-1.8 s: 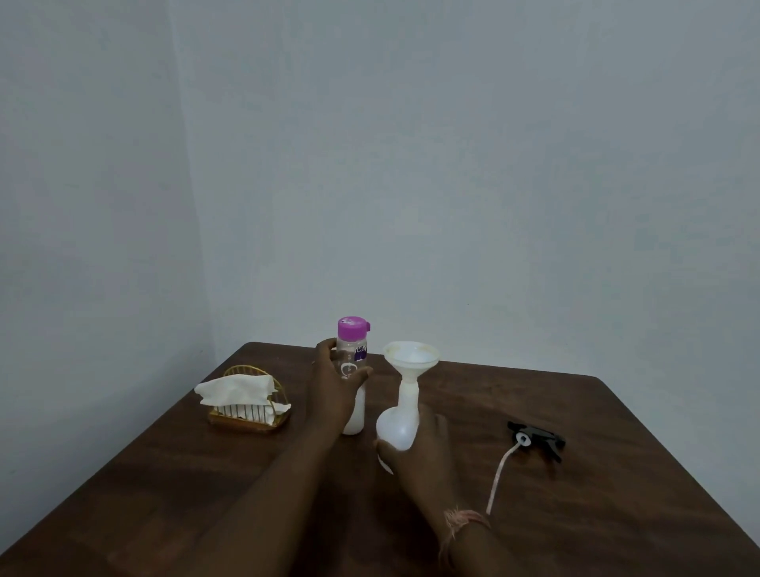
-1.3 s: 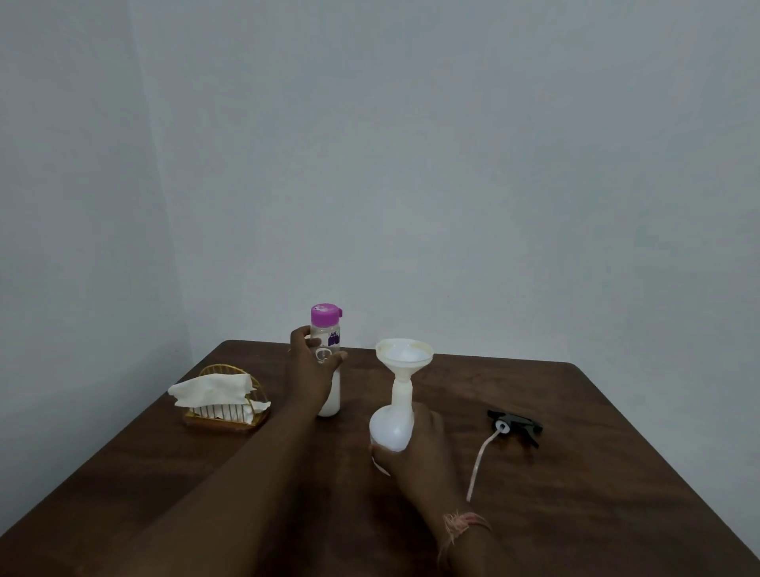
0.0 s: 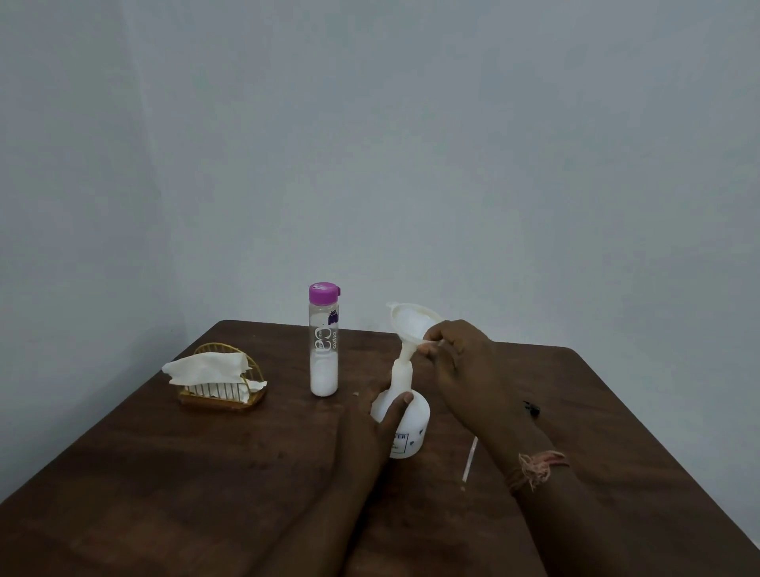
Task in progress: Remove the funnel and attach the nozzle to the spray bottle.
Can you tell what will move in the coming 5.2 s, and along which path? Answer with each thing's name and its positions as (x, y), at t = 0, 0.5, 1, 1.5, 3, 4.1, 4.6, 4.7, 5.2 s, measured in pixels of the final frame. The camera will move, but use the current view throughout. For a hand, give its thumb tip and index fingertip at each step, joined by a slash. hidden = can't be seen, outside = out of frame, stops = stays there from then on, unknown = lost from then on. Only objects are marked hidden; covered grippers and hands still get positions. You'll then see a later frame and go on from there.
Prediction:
white floral spray bottle: (403, 418) (403, 420) (403, 420) (401, 421) (404, 421) (390, 414) stops
white plastic funnel: (413, 324) (408, 333) (449, 317) (483, 355) stops
black spray nozzle with tube: (531, 409) (531, 409) (531, 409) (531, 409) (522, 377) (500, 328) (515, 293) (510, 297) (462, 309)
left hand: (408, 394)/(395, 386) (411, 392)/(395, 389) (408, 395)/(393, 380) (407, 397)/(393, 379) (407, 396)/(395, 377) (393, 390)/(377, 369) stops
right hand: (429, 347)/(425, 348) (421, 353)/(420, 357) (464, 316)/(465, 317) (478, 367)/(466, 365) (504, 385)/(499, 376) (479, 315)/(484, 308) (492, 277)/(495, 266) (492, 280)/(495, 268) (455, 297)/(455, 281)

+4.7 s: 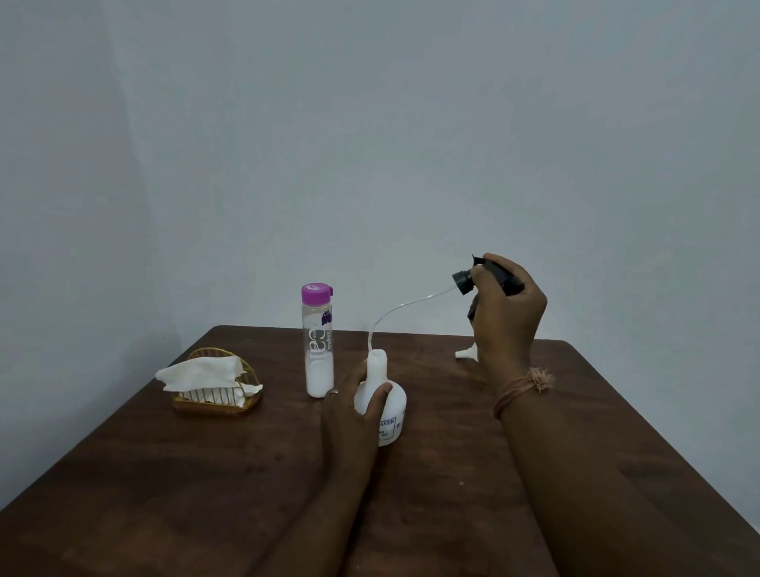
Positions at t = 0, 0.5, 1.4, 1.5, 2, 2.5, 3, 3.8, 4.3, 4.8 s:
white floral spray bottle: (382, 408) (382, 407) (382, 407) (381, 408) (379, 409) (382, 412) (381, 410) (385, 414) (391, 422) (389, 420)
black spray nozzle with tube: (489, 280) (442, 293) (369, 333) (367, 335) (356, 346) (359, 353) (368, 354) stops
left hand: (385, 384)/(367, 363) (385, 383)/(366, 364) (386, 381)/(366, 365) (386, 381)/(366, 365) (383, 382)/(362, 366) (385, 385)/(369, 368) (383, 381)/(371, 362) (389, 385)/(373, 368) (394, 390)/(384, 378) (384, 385)/(386, 388)
right hand: (481, 272)/(483, 261) (444, 290)/(444, 275) (379, 340)/(374, 321) (377, 341)/(371, 322) (370, 347)/(368, 324) (389, 359)/(383, 335) (365, 362)/(368, 350) (382, 361)/(371, 353) (382, 363)/(369, 349) (376, 360)/(364, 354)

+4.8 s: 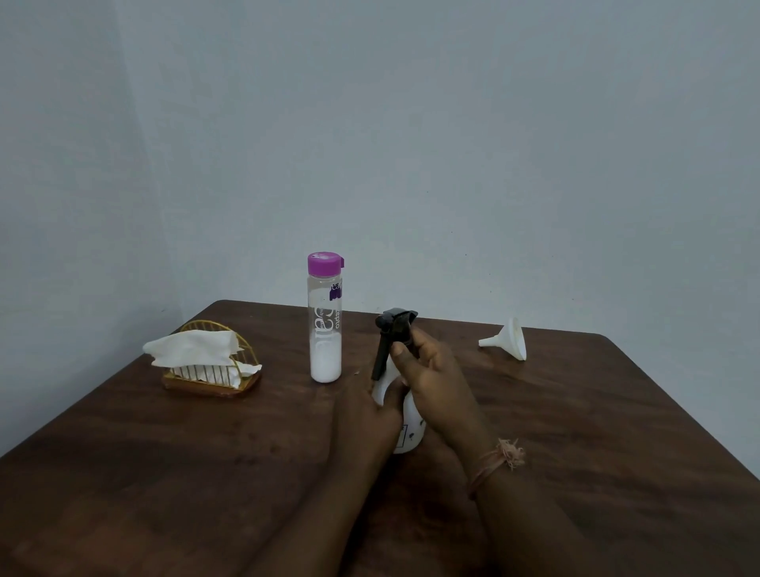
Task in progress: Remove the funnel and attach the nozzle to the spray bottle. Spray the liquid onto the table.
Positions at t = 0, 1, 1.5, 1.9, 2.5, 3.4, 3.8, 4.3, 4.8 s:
white floral spray bottle: (405, 414) (407, 423) (404, 447) (414, 433) (532, 499) outside outside (480, 543) outside
black spray nozzle with tube: (394, 330) (388, 328) (386, 328) (405, 326) (630, 342) (498, 423) (495, 408) (508, 372) (501, 397)
left hand: (401, 373)/(402, 376) (404, 373)/(395, 339) (392, 391)/(385, 367) (414, 395)/(420, 381) (433, 350)/(443, 352) (388, 377)/(381, 348) (389, 378)/(385, 349) (391, 360)/(385, 324) (399, 365)/(389, 326)
right hand: (393, 343)/(378, 335) (392, 350)/(377, 349) (387, 342)/(385, 352) (389, 355)/(401, 348) (528, 369)/(549, 321) (450, 423)/(453, 464) (452, 426)/(451, 447) (460, 376)/(465, 395) (448, 410)/(456, 440)

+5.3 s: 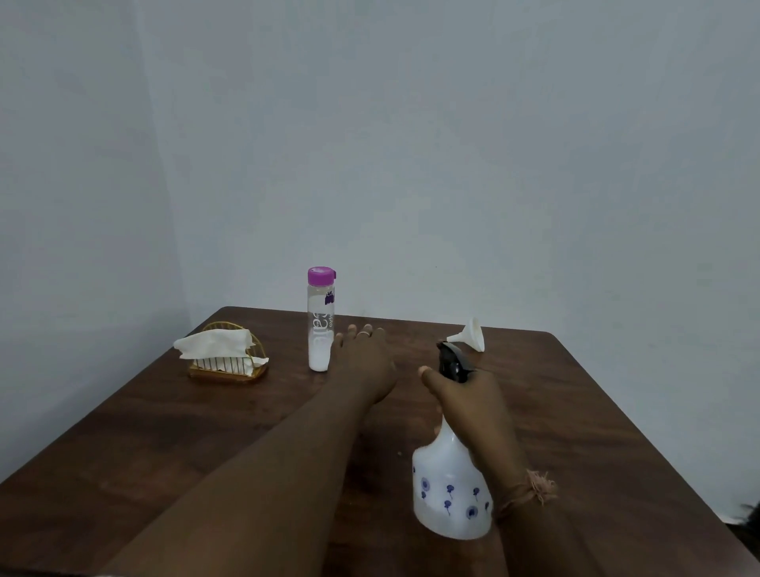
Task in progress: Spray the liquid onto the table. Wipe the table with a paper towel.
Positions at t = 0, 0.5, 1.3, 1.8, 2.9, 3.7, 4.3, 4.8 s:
white floral spray bottle: (451, 484) (435, 431) (453, 483) (466, 492) (467, 503) (467, 387) (451, 350) (448, 341)
black spray nozzle with tube: (455, 362) (450, 338) (463, 358) (471, 366) (466, 378) (481, 301) (458, 298) (454, 290)
left hand: (383, 355)/(378, 326) (378, 356)/(372, 329) (382, 349)/(374, 322) (394, 357)/(385, 326) (383, 367)/(372, 334) (371, 369)/(364, 342) (357, 371)/(352, 365) (353, 361)/(349, 361)
right hand: (422, 367)/(432, 391) (431, 334)/(429, 327) (443, 339)/(437, 375) (453, 343)/(442, 379) (450, 352)/(444, 395) (462, 288)/(467, 323) (434, 342)/(461, 341) (436, 330)/(448, 333)

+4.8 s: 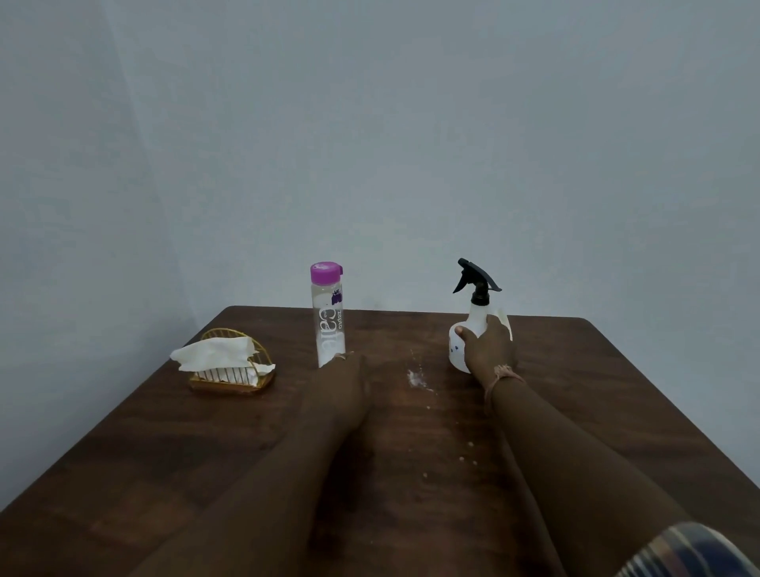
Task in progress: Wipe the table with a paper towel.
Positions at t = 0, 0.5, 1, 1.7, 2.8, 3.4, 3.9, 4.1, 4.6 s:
white paper towel: (214, 353) (214, 353) (208, 352) (273, 362) (349, 399) (389, 443) (389, 395) (413, 396) (437, 466)
left hand: (366, 367)/(362, 366) (337, 360)/(335, 350) (187, 374)/(193, 360) (256, 371)/(265, 348) (330, 399)/(336, 406) (393, 431)/(391, 409) (396, 398)/(389, 394) (399, 370)/(402, 383) (381, 382)/(388, 388)
right hand: (458, 325)/(472, 327) (365, 328)/(372, 337) (242, 353)/(239, 344) (291, 347)/(273, 341) (362, 373)/(348, 375) (399, 399)/(396, 396) (406, 379)/(402, 384) (442, 348)/(422, 355) (420, 429)/(423, 445)

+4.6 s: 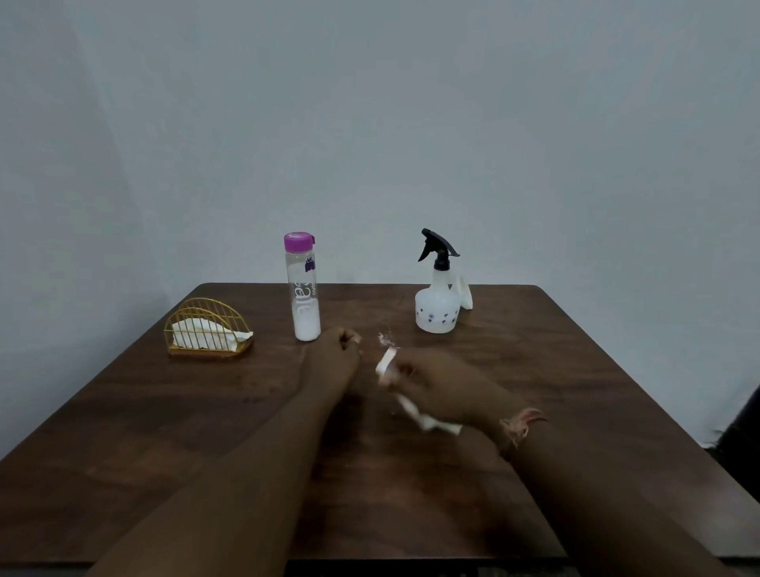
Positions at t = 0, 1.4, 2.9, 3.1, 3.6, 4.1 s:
white paper towel: (404, 399) (368, 330) (397, 372) (434, 365) (380, 310) (347, 361)
left hand: (355, 339)/(361, 344) (353, 333)/(353, 320) (369, 334)/(369, 335) (361, 330)/(363, 337) (327, 316)/(326, 343) (322, 345)/(315, 349)
right hand: (389, 370)/(392, 384) (363, 347)/(378, 319) (362, 403)/(376, 356) (409, 370)/(449, 355) (368, 315)/(391, 302) (346, 361)/(345, 340)

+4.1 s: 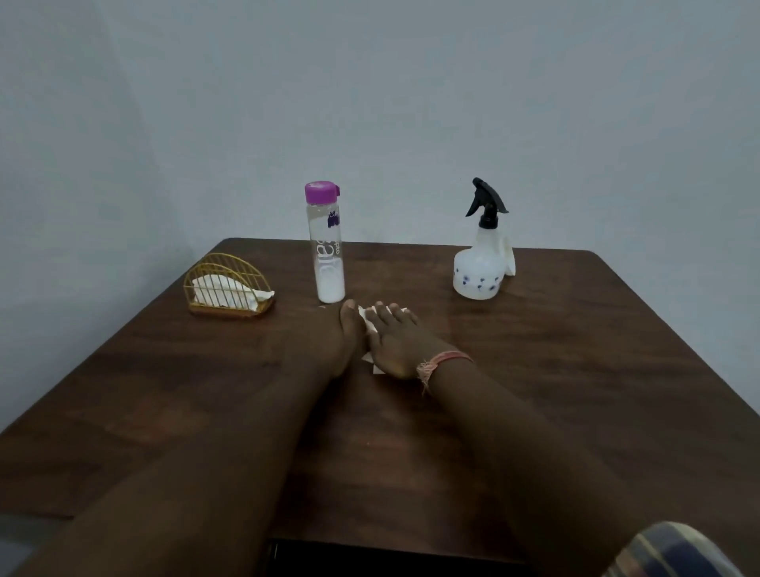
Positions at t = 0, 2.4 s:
white paper towel: (372, 330) (663, 223)
left hand: (344, 311)/(337, 315) (665, 201)/(648, 221)
right hand: (371, 329)/(371, 306) (670, 226)/(650, 223)

